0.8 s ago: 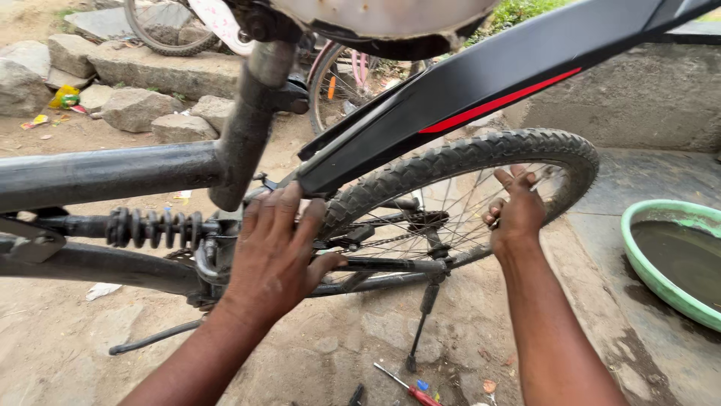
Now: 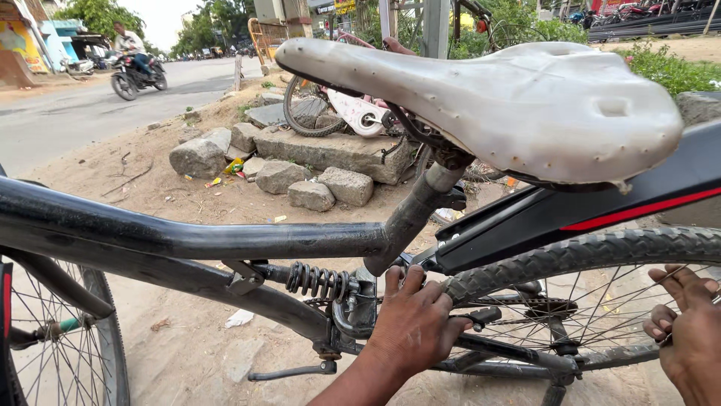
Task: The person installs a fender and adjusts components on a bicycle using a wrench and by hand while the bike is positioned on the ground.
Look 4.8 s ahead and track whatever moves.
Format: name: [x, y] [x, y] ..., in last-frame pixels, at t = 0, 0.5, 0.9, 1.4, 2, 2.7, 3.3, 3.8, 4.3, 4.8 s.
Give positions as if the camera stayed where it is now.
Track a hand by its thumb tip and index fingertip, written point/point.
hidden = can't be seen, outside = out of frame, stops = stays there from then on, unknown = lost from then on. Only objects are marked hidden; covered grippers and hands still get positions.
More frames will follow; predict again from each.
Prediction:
small silver wrench: [699, 312] [560, 302] [665, 307] outside [553, 310] [714, 284] [634, 286] [625, 280] [597, 301] [497, 332]
bicycle rear wheel with knobby black tire: [569, 304] [562, 303] [582, 316] [572, 314] [579, 309] [591, 318] [618, 330] [632, 339] [611, 327] [592, 330]
left hand: [466, 326]/[440, 308] [471, 331]/[444, 315] [471, 317]/[444, 306] [472, 318]/[447, 302] [477, 320]/[450, 302] [474, 317]/[449, 304] [451, 317]/[440, 309] [439, 317]/[425, 314] [460, 331]/[445, 312] [467, 325]/[477, 310]
right hand: [688, 274]/[670, 273] [547, 301]/[524, 312] [650, 295]/[597, 300] [710, 287]/[690, 283] [541, 310]/[516, 322] [703, 263]/[665, 262] [626, 273]/[611, 275] [618, 272]/[603, 272] [585, 293]/[591, 315] [499, 342]/[508, 352]

